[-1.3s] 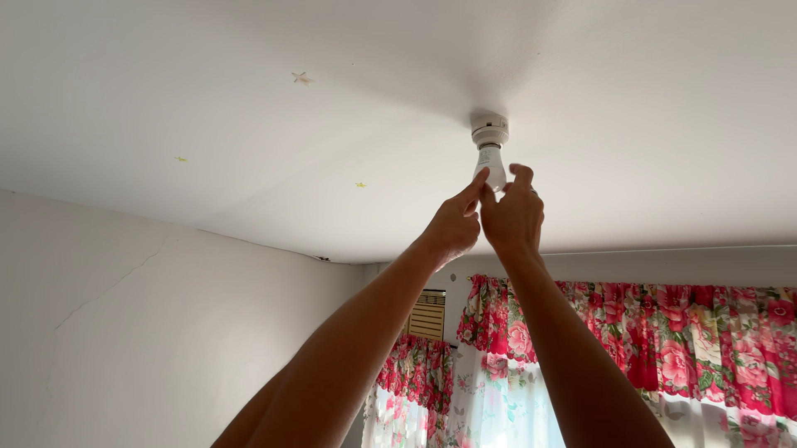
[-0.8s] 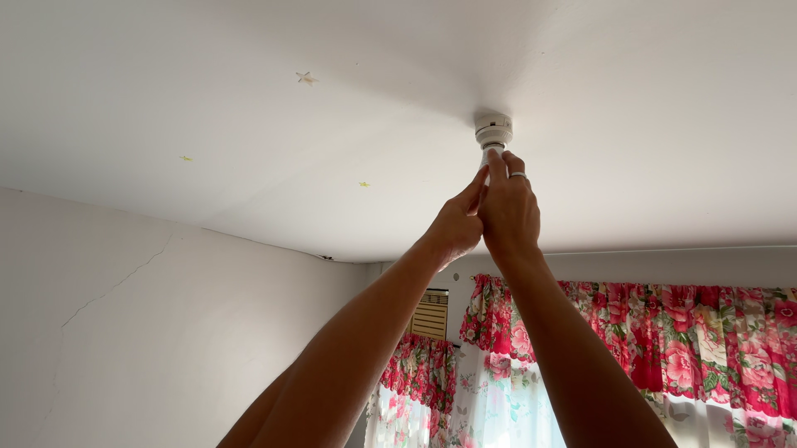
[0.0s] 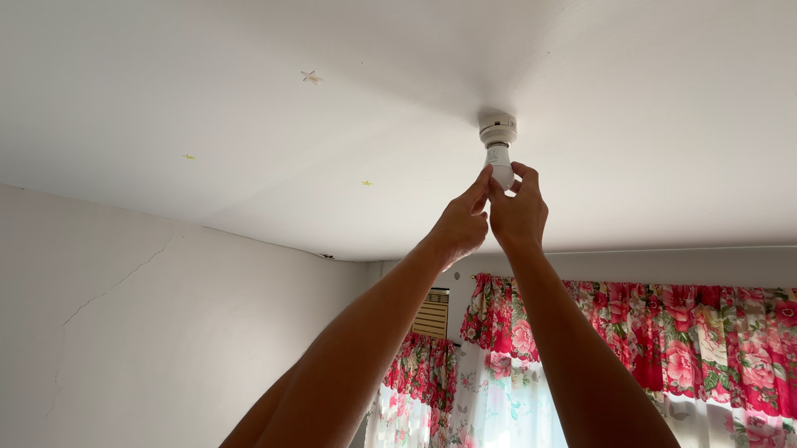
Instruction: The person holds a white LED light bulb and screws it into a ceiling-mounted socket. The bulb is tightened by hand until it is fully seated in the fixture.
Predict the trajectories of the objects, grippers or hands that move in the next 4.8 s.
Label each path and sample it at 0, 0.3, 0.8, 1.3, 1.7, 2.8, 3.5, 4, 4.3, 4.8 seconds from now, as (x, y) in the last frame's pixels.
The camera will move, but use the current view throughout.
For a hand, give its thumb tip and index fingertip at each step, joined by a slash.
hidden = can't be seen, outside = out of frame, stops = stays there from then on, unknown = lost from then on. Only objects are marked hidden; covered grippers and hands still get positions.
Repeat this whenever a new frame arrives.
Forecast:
white LED light bulb: (499, 168) (500, 168) (497, 169) (495, 168) (497, 168) (500, 169) (495, 166) (529, 222) stops
left hand: (474, 227)/(489, 165) (470, 232)/(488, 167) (474, 227)/(485, 161) (479, 226)/(488, 166) (472, 229)/(489, 168) (471, 232)/(488, 167) (463, 238)/(475, 168) (463, 241)/(471, 170) (459, 255)/(468, 182) (449, 291)/(451, 215)
right hand: (488, 179)/(514, 168) (492, 178)/(512, 170) (489, 181)/(526, 162) (494, 186)/(499, 155) (491, 180)/(500, 154) (492, 179)/(500, 155) (492, 177)/(504, 150) (488, 188)/(510, 161) (487, 196)/(509, 168) (506, 246)/(524, 223)

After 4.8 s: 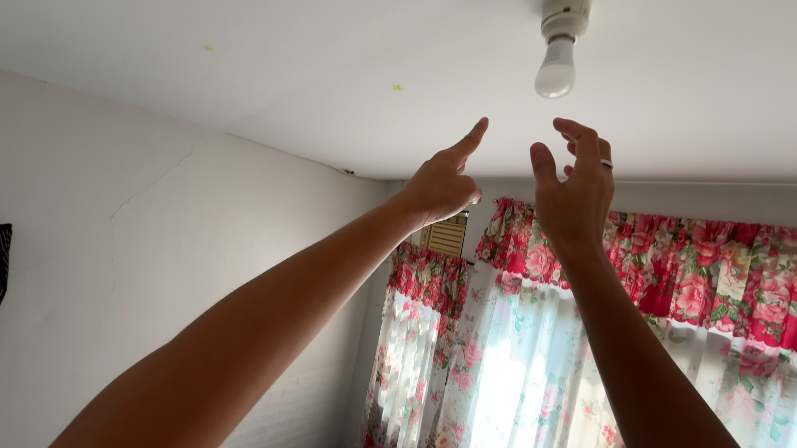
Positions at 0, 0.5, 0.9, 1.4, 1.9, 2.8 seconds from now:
left hand: (472, 196)/(480, 116) (477, 235)/(466, 162) (483, 252)/(468, 177) (510, 247)/(499, 160) (523, 244)/(516, 144) (501, 323)/(490, 219)
right hand: (537, 150)/(560, 125) (535, 218)/(551, 202) (538, 247)/(551, 233) (587, 234)/(603, 213) (630, 226)/(643, 203) (739, 332)/(730, 320)

